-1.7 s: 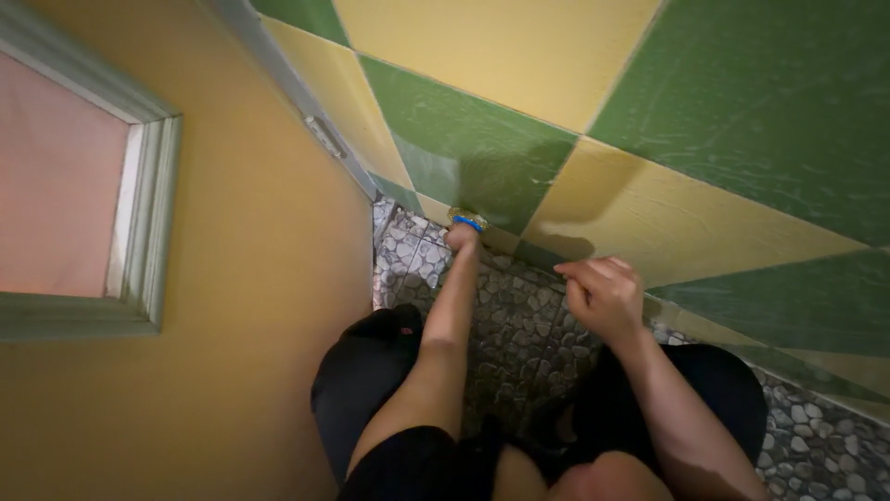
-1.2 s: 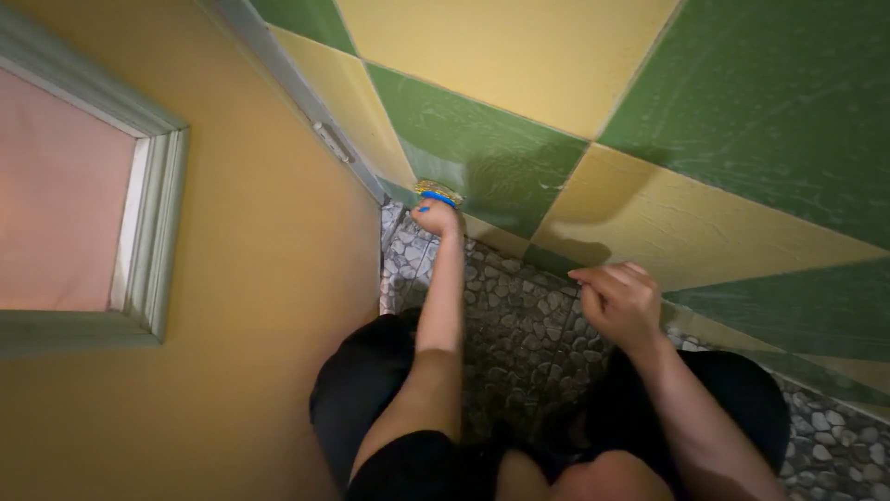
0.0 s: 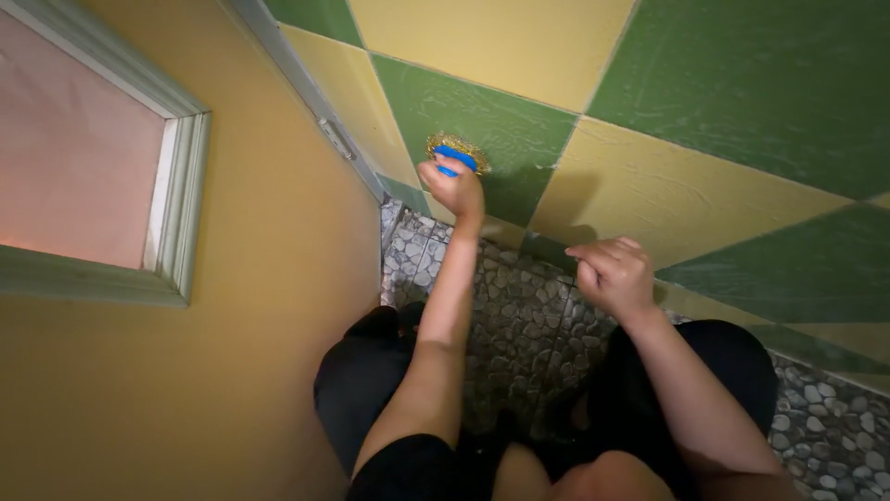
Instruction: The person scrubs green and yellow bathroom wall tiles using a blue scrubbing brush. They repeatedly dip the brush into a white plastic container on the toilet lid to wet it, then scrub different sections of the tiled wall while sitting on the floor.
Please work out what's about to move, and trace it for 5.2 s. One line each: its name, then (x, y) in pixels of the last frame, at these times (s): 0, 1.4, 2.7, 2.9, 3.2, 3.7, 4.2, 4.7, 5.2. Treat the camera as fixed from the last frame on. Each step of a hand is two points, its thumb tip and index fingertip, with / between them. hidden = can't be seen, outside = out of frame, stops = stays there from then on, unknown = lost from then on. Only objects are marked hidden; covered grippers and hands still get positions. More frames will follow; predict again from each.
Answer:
gold scouring brush with blue handle: (455, 157) (438, 147) (416, 72) (428, 101) (400, 212) outside outside outside outside
left hand: (443, 163)/(443, 169) (420, 151)/(420, 155) (394, 68)/(390, 74) (400, 88)/(394, 94) (363, 195)/(361, 209) outside outside outside outside
right hand: (586, 255)/(572, 254) (630, 268)/(613, 268) (639, 280)/(624, 281) (639, 277)/(623, 279) (597, 275)/(580, 276) (467, 351)/(448, 361) (423, 429)/(417, 441) (418, 453)/(417, 463) (435, 387)/(434, 401)

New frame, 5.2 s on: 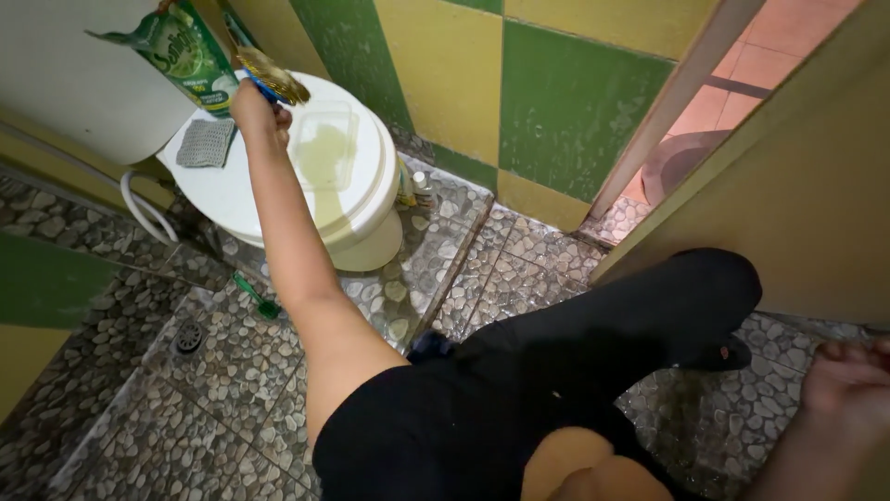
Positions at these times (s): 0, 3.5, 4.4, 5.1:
right hand: outside/(885, 358) outside outside outside

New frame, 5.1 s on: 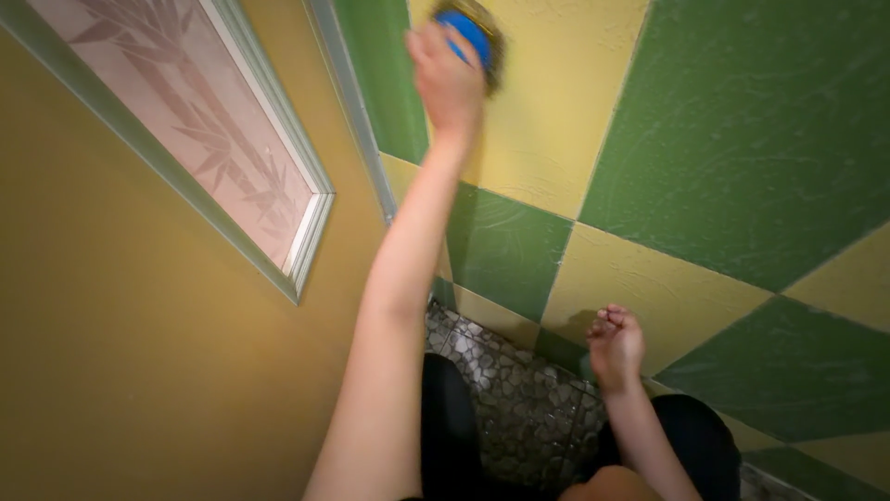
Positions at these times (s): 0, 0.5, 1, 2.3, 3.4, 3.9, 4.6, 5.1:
gold scouring brush with blue handle: (469, 40) (421, 47) (426, 89) (464, 158) (525, 149) (544, 149) (547, 163) (509, 178)
left hand: (452, 27)/(440, 29) (404, 30)/(397, 38) (415, 79)/(409, 84) (453, 149)/(448, 153) (522, 136)/(515, 138) (545, 136)/(538, 140) (548, 160)/(541, 161) (508, 177)/(500, 176)
right hand: (616, 314)/(614, 309) (618, 315)/(616, 309) (624, 316)/(621, 311) (624, 317)/(622, 311) (645, 329)/(641, 323) (645, 332)/(642, 326) (645, 334)/(641, 327) (658, 334)/(655, 328)

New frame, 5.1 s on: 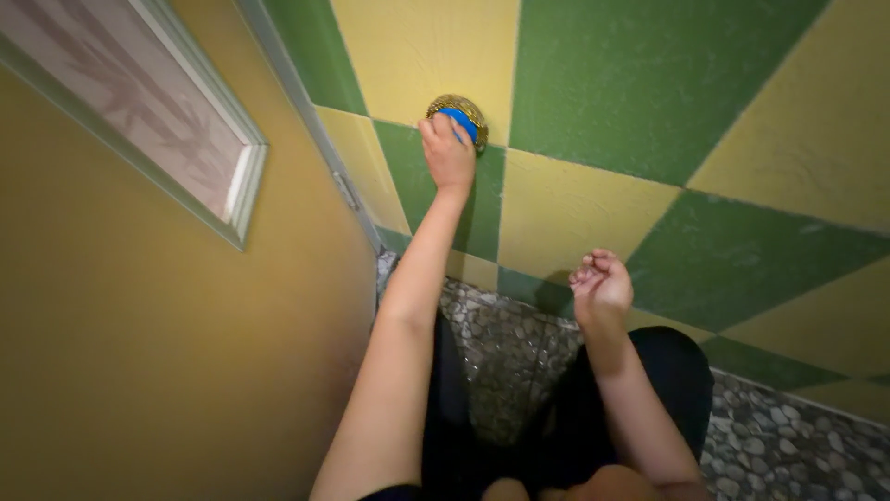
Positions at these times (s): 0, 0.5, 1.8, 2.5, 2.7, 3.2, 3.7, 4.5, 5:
gold scouring brush with blue handle: (456, 124) (501, 222) (519, 292) (532, 288) (537, 288) (540, 291) (548, 297) (593, 320) (600, 318)
left hand: (455, 123)/(447, 123) (493, 215)/(497, 222) (501, 312)/(488, 311) (509, 311)/(491, 306) (516, 314)/(497, 309) (521, 315)/(502, 307) (530, 312)/(511, 302) (526, 310)/(510, 298) (524, 310)/(505, 295)
right hand: (603, 260)/(600, 254) (607, 280)/(601, 274) (513, 278)/(515, 278) (523, 280)/(526, 279) (529, 281)/(531, 281) (533, 289)/(536, 289) (544, 291)/(547, 291) (582, 303)/(585, 304) (589, 304)/(591, 306)

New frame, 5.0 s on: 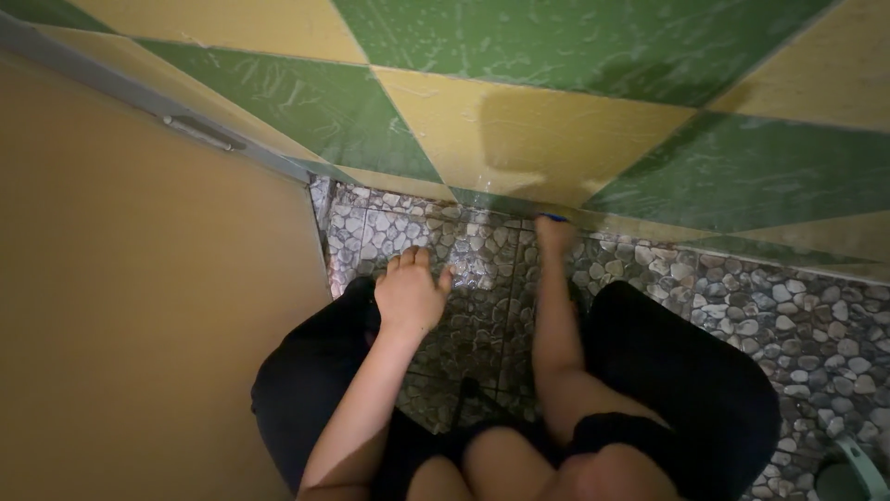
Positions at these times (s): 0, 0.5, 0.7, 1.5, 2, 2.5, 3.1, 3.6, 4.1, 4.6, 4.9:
gold scouring brush with blue handle: (553, 216) (532, 210) (535, 219) (435, 181) (387, 176) (370, 175) (353, 157) (303, 190) (258, 327) outside outside
left hand: (449, 271)/(423, 252) (442, 269)/(416, 252) (439, 267)/(413, 253) (370, 273)/(340, 263) (288, 266)/(263, 253) (290, 238)/(258, 222) (289, 245)/(258, 236) (298, 252)/(251, 226) (306, 359)/(268, 331) outside outside
right hand: (538, 202)/(542, 202) (522, 203)/(526, 203) (521, 198)/(524, 199) (425, 186)/(427, 187) (377, 178)/(381, 181) (360, 176)/(367, 176) (341, 162)/(345, 162) (308, 222)/(301, 189) (288, 349)/(239, 305) outside outside

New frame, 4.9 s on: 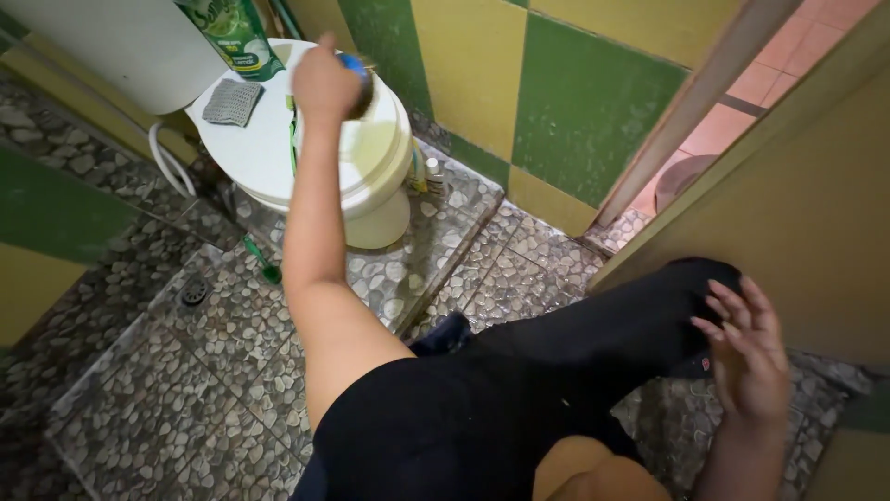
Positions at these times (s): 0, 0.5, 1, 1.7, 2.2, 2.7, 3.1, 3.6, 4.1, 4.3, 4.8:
gold scouring brush with blue handle: (353, 81) (347, 115) (339, 144) (342, 139) (337, 123) outside outside outside outside outside outside
left hand: (354, 71)/(344, 56) (341, 107)/(338, 94) (329, 136)/(331, 122) (334, 128)/(331, 117) (331, 108)/(320, 95) outside outside outside outside/(824, 485) outside/(825, 483) (885, 500)/(860, 481)
right hand: (731, 329)/(744, 278) (770, 339)/(774, 305) (789, 337)/(790, 312) (832, 350)/(832, 328) (868, 357)/(868, 340) outside outside outside outside outside outside

